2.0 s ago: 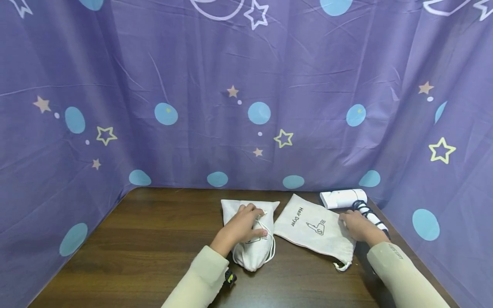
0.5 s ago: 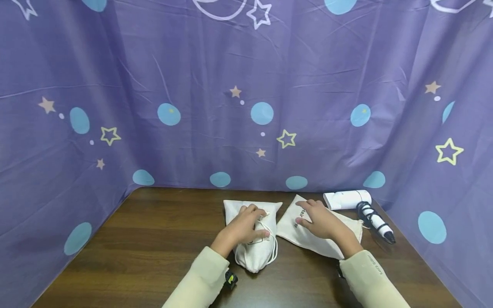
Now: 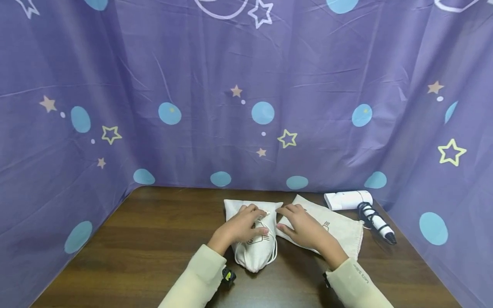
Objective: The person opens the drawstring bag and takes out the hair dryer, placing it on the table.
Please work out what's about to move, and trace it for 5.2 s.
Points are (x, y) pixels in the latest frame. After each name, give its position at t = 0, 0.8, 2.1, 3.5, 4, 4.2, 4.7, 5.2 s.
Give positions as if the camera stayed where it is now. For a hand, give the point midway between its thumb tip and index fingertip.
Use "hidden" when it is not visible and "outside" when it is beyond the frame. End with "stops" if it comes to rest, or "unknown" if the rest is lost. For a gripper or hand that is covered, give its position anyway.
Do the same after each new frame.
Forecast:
white drawstring bag: (254, 235) (253, 234) (253, 233) (247, 215) (248, 211) (248, 209) stops
left hand: (261, 222) (241, 209) (240, 209) (228, 212) (239, 213) (240, 210) (244, 204) (244, 204)
right hand: (271, 218) (253, 238) (248, 253) (243, 217) (244, 209) (244, 204) (247, 203) (250, 205)

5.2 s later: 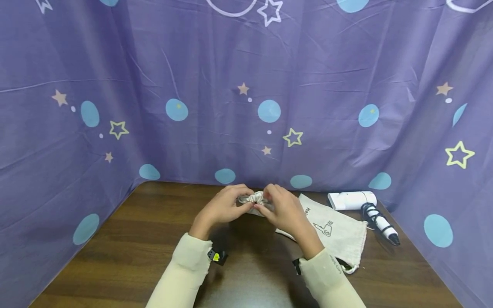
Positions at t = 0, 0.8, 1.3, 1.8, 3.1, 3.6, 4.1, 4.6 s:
left hand: (249, 201) (250, 200) (245, 199) (244, 200) (246, 193) (246, 195) (242, 195) (241, 194)
right hand: (255, 203) (260, 201) (257, 200) (260, 199) (262, 195) (263, 197) (267, 196) (270, 196)

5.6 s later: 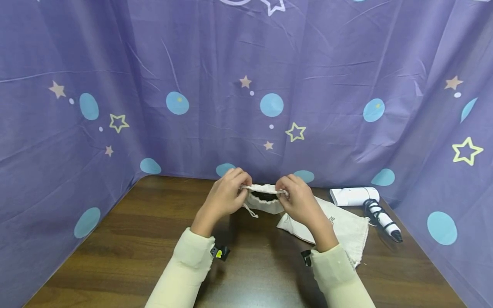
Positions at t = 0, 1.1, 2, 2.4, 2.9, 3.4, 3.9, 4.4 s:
white drawstring bag: (263, 199) (262, 201) (257, 205) (259, 205) (256, 210) (256, 215) stops
left hand: (240, 187) (235, 195) (228, 198) (225, 204) (226, 214) (225, 225) (230, 228) (235, 211)
right hand: (275, 192) (279, 196) (279, 202) (283, 206) (272, 210) (271, 219) (268, 225) (263, 212)

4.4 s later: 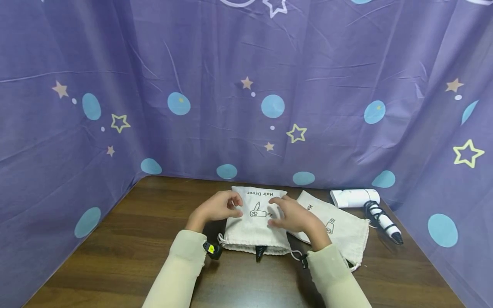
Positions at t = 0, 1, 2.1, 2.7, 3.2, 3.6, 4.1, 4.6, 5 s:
white drawstring bag: (257, 220) (255, 220) (246, 225) (246, 225) (244, 224) (233, 219) (225, 218) (222, 216) (220, 216)
left hand: (235, 211) (237, 208) (231, 199) (232, 203) (231, 201) (218, 196) (206, 195) (202, 195) (202, 194)
right hand: (264, 213) (255, 221) (246, 225) (245, 227) (246, 225) (247, 226) (247, 227) (246, 236) (239, 229)

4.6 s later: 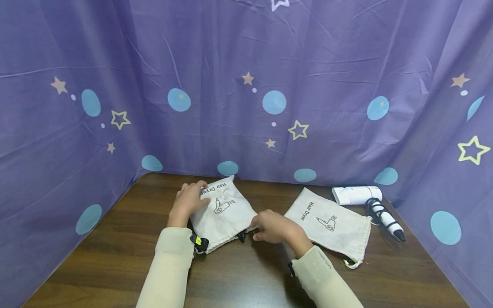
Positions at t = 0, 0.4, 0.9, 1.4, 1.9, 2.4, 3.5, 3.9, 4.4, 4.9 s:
black hair dryer: (242, 235) (242, 235) (235, 222) hidden hidden hidden hidden (246, 218) (247, 216) (251, 218)
left hand: (203, 192) (203, 191) (203, 192) (201, 190) (194, 190) (186, 193) (183, 194) stops
right hand: (247, 234) (240, 226) (228, 220) (226, 221) (226, 218) (228, 217) (238, 216) (243, 219) (245, 220) (251, 221)

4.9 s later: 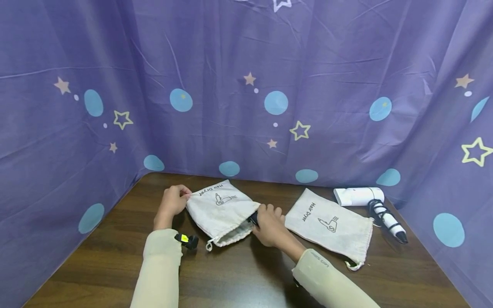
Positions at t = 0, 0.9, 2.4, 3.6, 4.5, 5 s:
white drawstring bag: (222, 212) (223, 214) (224, 217) (227, 220) (228, 221) (229, 223)
left hand: (183, 195) (197, 194) (222, 200) (219, 199) (230, 194) (227, 200)
right hand: (252, 221) (257, 224) (257, 223) (267, 230) stops

